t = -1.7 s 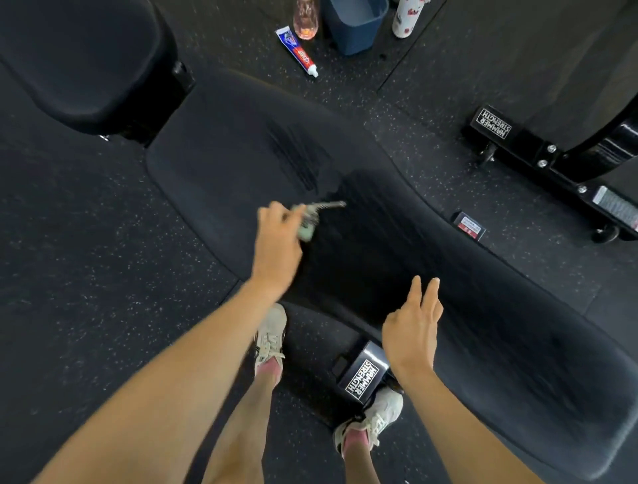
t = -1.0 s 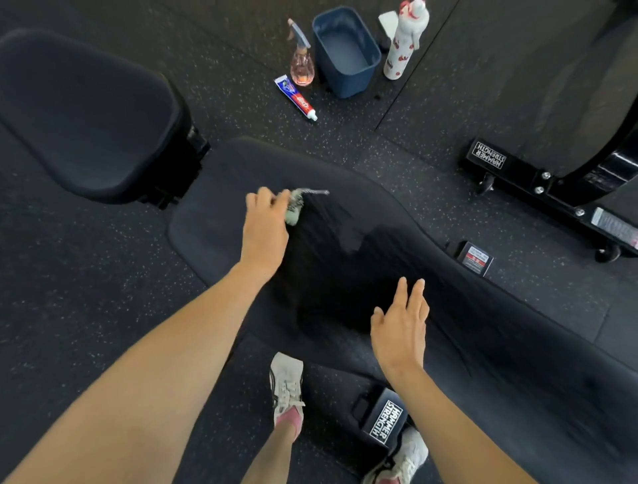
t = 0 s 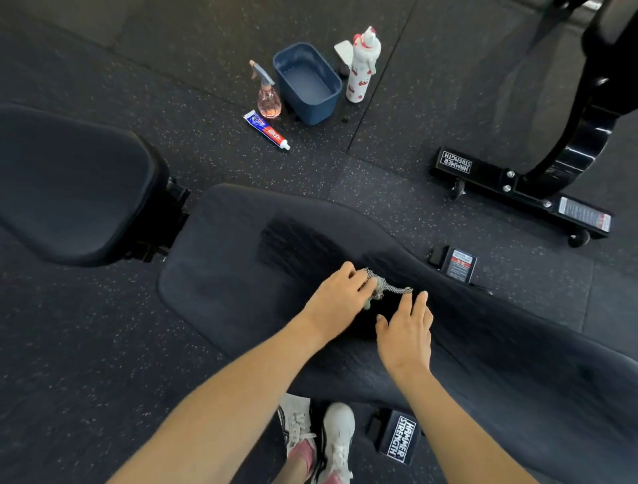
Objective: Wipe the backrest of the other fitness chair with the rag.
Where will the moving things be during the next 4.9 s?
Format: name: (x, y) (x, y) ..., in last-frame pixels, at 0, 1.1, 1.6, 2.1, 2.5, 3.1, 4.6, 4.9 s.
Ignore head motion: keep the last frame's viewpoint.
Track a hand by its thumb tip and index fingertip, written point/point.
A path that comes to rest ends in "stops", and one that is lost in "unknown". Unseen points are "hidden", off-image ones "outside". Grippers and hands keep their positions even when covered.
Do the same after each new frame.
green and gray rag: (377, 286) (364, 232) (335, 207) (372, 213) (334, 203) (235, 184) (304, 261) (203, 237)
left hand: (350, 292)/(361, 289) (347, 257)/(355, 227) (319, 226)/(320, 192) (351, 218)/(362, 196) (317, 231)/(321, 199) (227, 207)/(222, 181) (284, 282)/(291, 251) (179, 266)/(185, 223)
right hand: (382, 312)/(413, 285) (402, 306)/(419, 279) (435, 303)/(436, 277) (421, 280)/(427, 254) (373, 252)/(385, 222) (336, 273)/(350, 234) (303, 285)/(318, 246) (312, 296)/(312, 252)

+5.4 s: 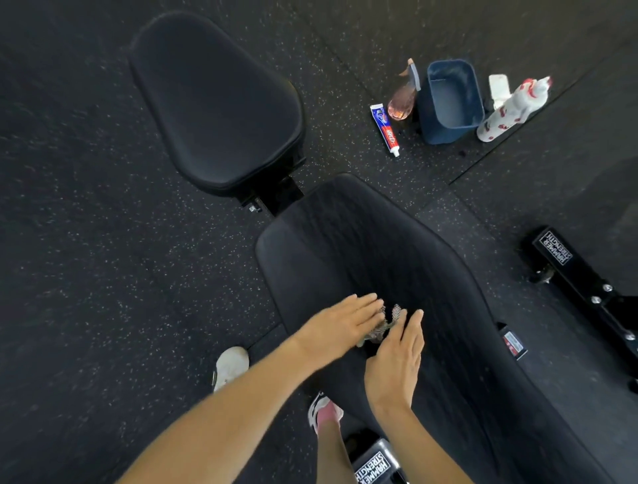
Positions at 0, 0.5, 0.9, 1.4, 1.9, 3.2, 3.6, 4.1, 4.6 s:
green and gray rag: (382, 328) (307, 250) (273, 228) (335, 356) (386, 369) (345, 386) (257, 229) (279, 264) (320, 332)
left hand: (351, 329)/(377, 320) (279, 265)/(296, 232) (244, 241)/(262, 208) (313, 342)/(333, 336) (360, 376)/(378, 361) (322, 384)/(343, 373) (229, 242)/(248, 221) (256, 279)/(274, 264) (295, 323)/(317, 317)
right hand: (383, 353)/(410, 309) (357, 354)/(377, 307) (353, 351)/(375, 306) (344, 405)/(377, 366) (365, 460)/(407, 427) (358, 456)/(400, 424) (334, 429)/(376, 401) (309, 418)/(353, 402) (319, 418)/(351, 401)

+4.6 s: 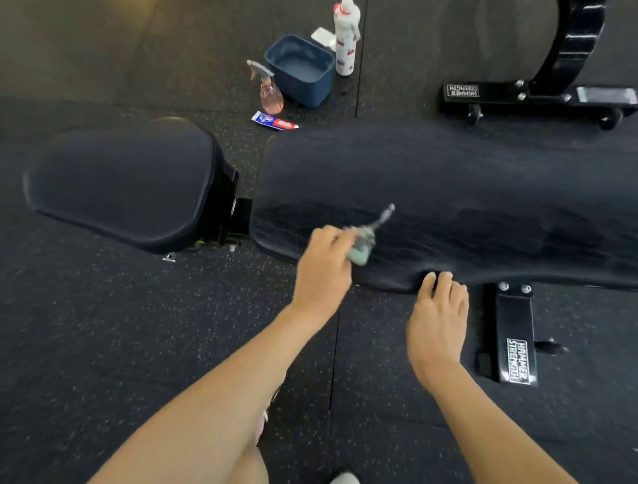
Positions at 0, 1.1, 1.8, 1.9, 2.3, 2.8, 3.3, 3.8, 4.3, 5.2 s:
green and gray rag: (363, 245) (378, 284) (336, 282) (347, 284) (336, 280) (297, 268) (326, 270) (362, 298) (382, 300) (346, 291)
left hand: (339, 259)/(349, 238) (362, 287)/(380, 279) (326, 287)/(330, 275) (339, 288)/(341, 278) (327, 284)/(328, 275) (294, 279)/(291, 268) (313, 283)/(318, 269) (345, 296)/(352, 286) (368, 299)/(377, 290) (328, 296)/(349, 282)
right hand: (431, 322)/(439, 283) (402, 256)/(430, 265) (402, 290)/(401, 269) (399, 287)/(400, 269) (399, 288)/(400, 269) (398, 286)/(401, 270) (399, 284)/(402, 270) (398, 278)/(402, 269) (395, 277)/(401, 272) (403, 285)/(402, 270)

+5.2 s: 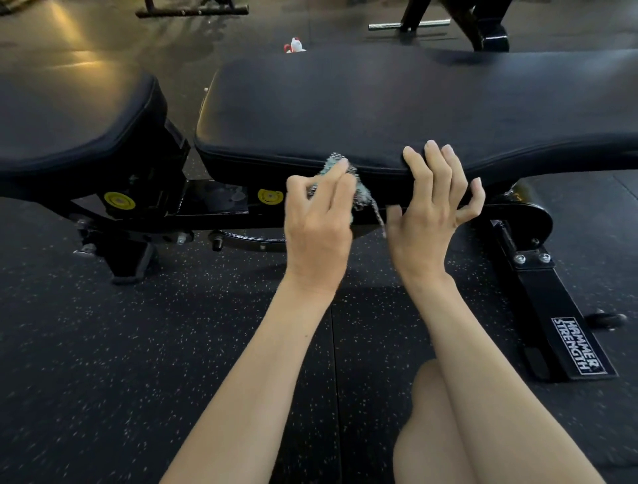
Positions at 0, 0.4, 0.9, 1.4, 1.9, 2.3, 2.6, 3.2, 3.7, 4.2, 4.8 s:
green and gray rag: (344, 182) (360, 189) (314, 182) (234, 180) (411, 215) (337, 195) (390, 205) (365, 196) (368, 191) (340, 191) (311, 190)
left hand: (318, 181)/(345, 180) (335, 194)/(361, 191) (304, 179)/(317, 188) (237, 197)/(224, 172) (384, 223)/(396, 204) (317, 204)/(317, 182) (373, 204)/(382, 193) (336, 196)/(354, 180) (362, 184)/(363, 176) unknown
right hand: (416, 205)/(415, 149) (403, 195)/(413, 148) (409, 206)/(415, 150) (413, 208)/(415, 149) (418, 185)/(463, 154) (435, 202)/(507, 154) (429, 188)/(503, 154) (437, 202)/(490, 152) (437, 203)/(491, 152) (462, 174)/(490, 150) (434, 214)/(491, 147)

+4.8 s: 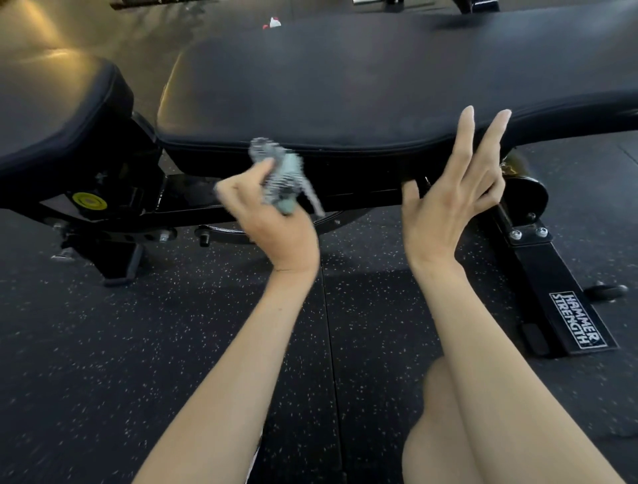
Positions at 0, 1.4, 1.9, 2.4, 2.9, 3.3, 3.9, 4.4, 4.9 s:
green and gray rag: (282, 177) (224, 173) (195, 153) (387, 200) (330, 172) (437, 184) (515, 183) (433, 173) (432, 194)
left hand: (274, 179)/(268, 160) (223, 172)/(215, 149) (189, 171)/(181, 141) (366, 200)/(370, 184) (305, 163)/(318, 141) (423, 170)/(427, 168) (475, 156)/(461, 172) (415, 173)/(394, 186) (421, 172)/(404, 186)
right hand: (417, 193)/(471, 116) (357, 168)/(392, 128) (357, 171)/(389, 131) (389, 159)/(390, 127) (375, 187)/(430, 117) (480, 182)/(486, 167) (541, 178)/(504, 164) (513, 166)/(463, 164) (478, 167)/(450, 161)

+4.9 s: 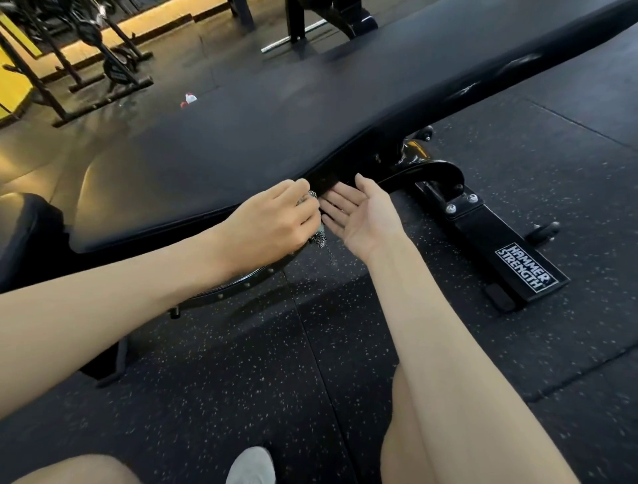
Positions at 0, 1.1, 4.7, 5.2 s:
green and gray rag: (315, 218) (365, 212) hidden hidden
left hand: (296, 204)/(292, 218) (332, 188)/(329, 202) unknown
right hand: (353, 179)/(326, 184) (364, 191)/(347, 185) unknown

